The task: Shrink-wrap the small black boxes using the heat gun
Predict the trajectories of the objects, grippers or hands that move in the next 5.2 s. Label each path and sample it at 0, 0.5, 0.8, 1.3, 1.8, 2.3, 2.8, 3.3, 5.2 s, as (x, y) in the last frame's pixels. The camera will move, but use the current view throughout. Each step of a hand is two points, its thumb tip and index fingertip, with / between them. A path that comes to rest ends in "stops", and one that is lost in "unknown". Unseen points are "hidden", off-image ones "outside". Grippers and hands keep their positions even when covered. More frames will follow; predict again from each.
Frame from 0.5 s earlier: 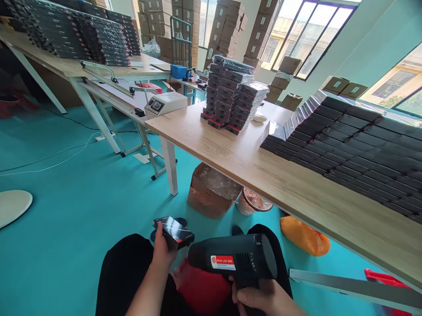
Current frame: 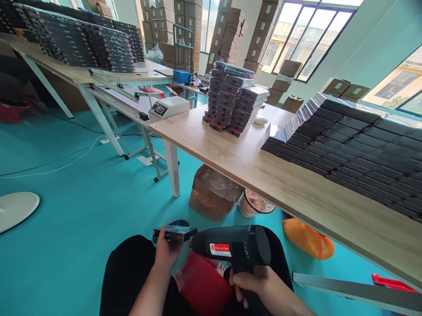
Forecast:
black heat gun: (234, 246) (236, 240) (238, 234) (243, 237) (250, 245) (244, 229) (234, 211) (238, 263) (234, 218)
small black box: (176, 233) (176, 233) (180, 232) (176, 235) (181, 232) (190, 243) (192, 248) (185, 241) hidden
left hand: (166, 226)/(171, 225) (167, 228)/(173, 222) (165, 228)/(172, 223) (172, 229)/(178, 223) (174, 233)/(177, 225) (186, 239)/(186, 237) (188, 240)/(187, 236) (179, 228)/(181, 229) unknown
right hand: (232, 275)/(230, 280) (225, 270)/(229, 280) (228, 264)/(228, 266) (243, 258)/(236, 258) (251, 269)/(243, 266) (241, 251)/(236, 251) (233, 233)/(231, 231) (249, 300)/(247, 297) (230, 241)/(226, 240)

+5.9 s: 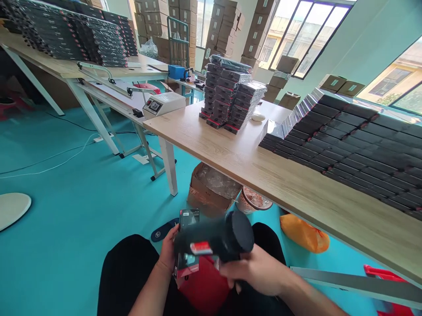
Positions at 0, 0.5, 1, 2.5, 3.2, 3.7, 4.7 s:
black heat gun: (216, 239) (222, 242) (218, 225) (232, 252) (251, 243) (246, 256) (231, 217)
small black box: (188, 246) (188, 243) (186, 243) (173, 232) (178, 234) (181, 234) (189, 249)
left hand: (183, 226)/(189, 222) (181, 225)/(187, 224) (181, 225)/(191, 221) (167, 226)/(172, 217) (172, 232)/(175, 220) (172, 235)/(173, 228) (184, 238)/(187, 233)
right hand: (224, 266)/(227, 268) (229, 277)/(228, 276) (225, 257)/(225, 253) (234, 281)/(233, 287) (256, 270)/(245, 265) (247, 284)/(243, 285) (233, 245)/(231, 241)

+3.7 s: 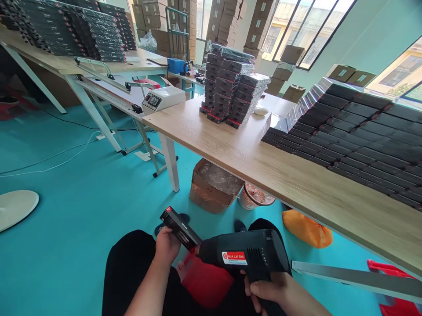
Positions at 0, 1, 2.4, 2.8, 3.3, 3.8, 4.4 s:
black heat gun: (245, 252) (230, 213) (227, 225) (244, 214) (234, 215) (239, 216) (242, 215)
small black box: (181, 229) (189, 244) (182, 227) (192, 224) (191, 224) (189, 223) (183, 228)
left hand: (172, 230)/(173, 223) (184, 233)/(186, 229) (186, 232)/(191, 223) (183, 231)/(187, 221) (183, 231)/(187, 221) (182, 230)/(186, 220) (179, 231)/(181, 222)
right hand: (246, 280)/(242, 280) (232, 242)/(230, 237) (233, 252)/(231, 245) (237, 239)/(237, 237) (230, 241)/(231, 237) (237, 240)/(237, 236) (244, 237)/(239, 234)

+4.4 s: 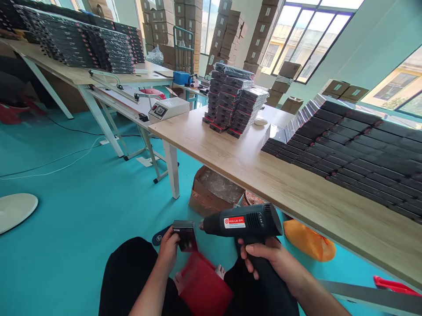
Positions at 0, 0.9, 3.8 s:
black heat gun: (245, 223) (231, 217) (237, 214)
small black box: (185, 235) (184, 253) hidden
left hand: (181, 238)/(183, 229) (181, 229)/(185, 224) unknown
right hand: (247, 245)/(242, 243) (234, 244)/(230, 243) (236, 238)/(234, 236)

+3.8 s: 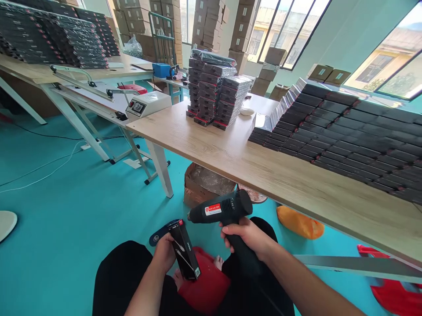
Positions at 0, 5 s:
black heat gun: (223, 209) (238, 225)
small black box: (237, 82) (198, 239)
right hand: (223, 232)/(221, 231) (243, 246)/(240, 246)

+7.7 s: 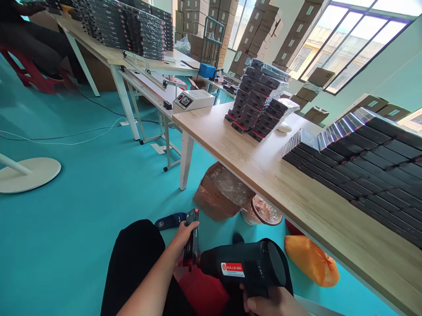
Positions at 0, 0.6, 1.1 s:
black heat gun: hidden (241, 209) (230, 259)

